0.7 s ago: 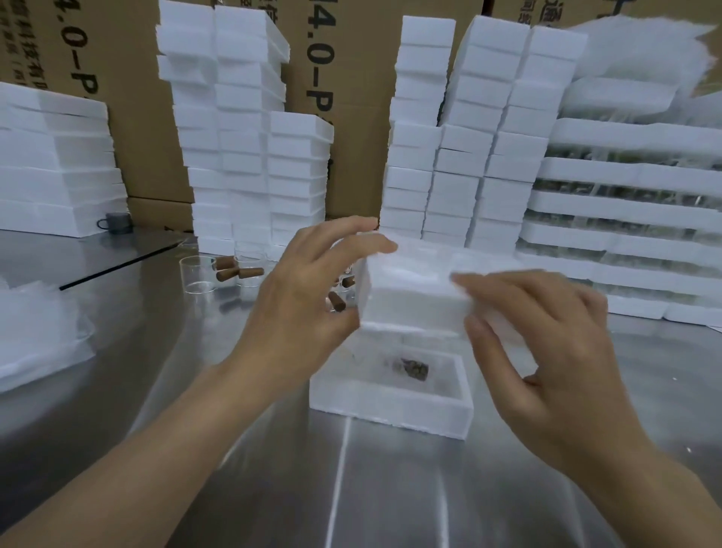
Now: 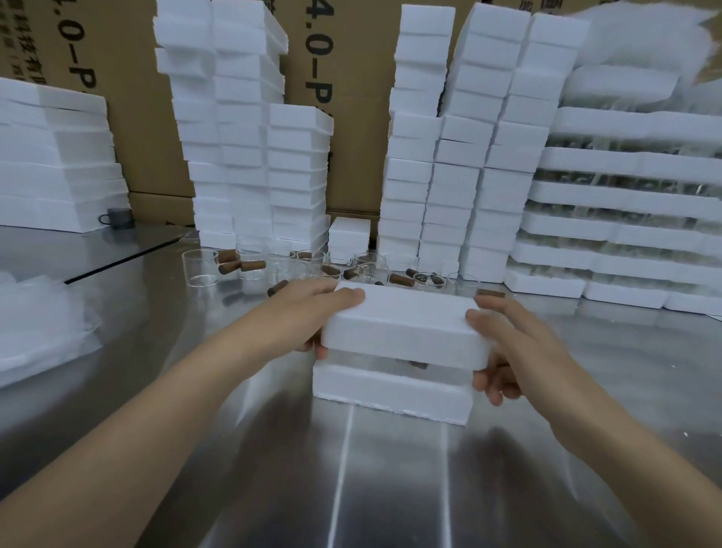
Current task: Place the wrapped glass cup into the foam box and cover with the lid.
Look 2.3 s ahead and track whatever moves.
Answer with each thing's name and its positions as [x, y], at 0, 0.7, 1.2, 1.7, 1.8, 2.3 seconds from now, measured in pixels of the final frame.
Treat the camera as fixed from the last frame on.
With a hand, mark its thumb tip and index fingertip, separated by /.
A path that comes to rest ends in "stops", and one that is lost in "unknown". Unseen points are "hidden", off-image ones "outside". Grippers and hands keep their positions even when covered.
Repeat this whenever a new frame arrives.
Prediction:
white foam lid: [406, 324] [400, 335] [397, 342] [398, 342] [399, 341] [415, 338]
white foam box base: [393, 390] [393, 390] [393, 390] [393, 390] [388, 386] [406, 372]
left hand: [359, 288]/[346, 308] [361, 298]/[352, 306] [363, 304]/[354, 321] [350, 306]/[339, 306] [349, 303]/[338, 303] [377, 303]/[369, 310]
right hand: [471, 309]/[471, 296] [461, 329]/[459, 309] [457, 335]/[455, 317] [457, 322]/[453, 322] [456, 322]/[449, 331] [470, 342]/[464, 350]

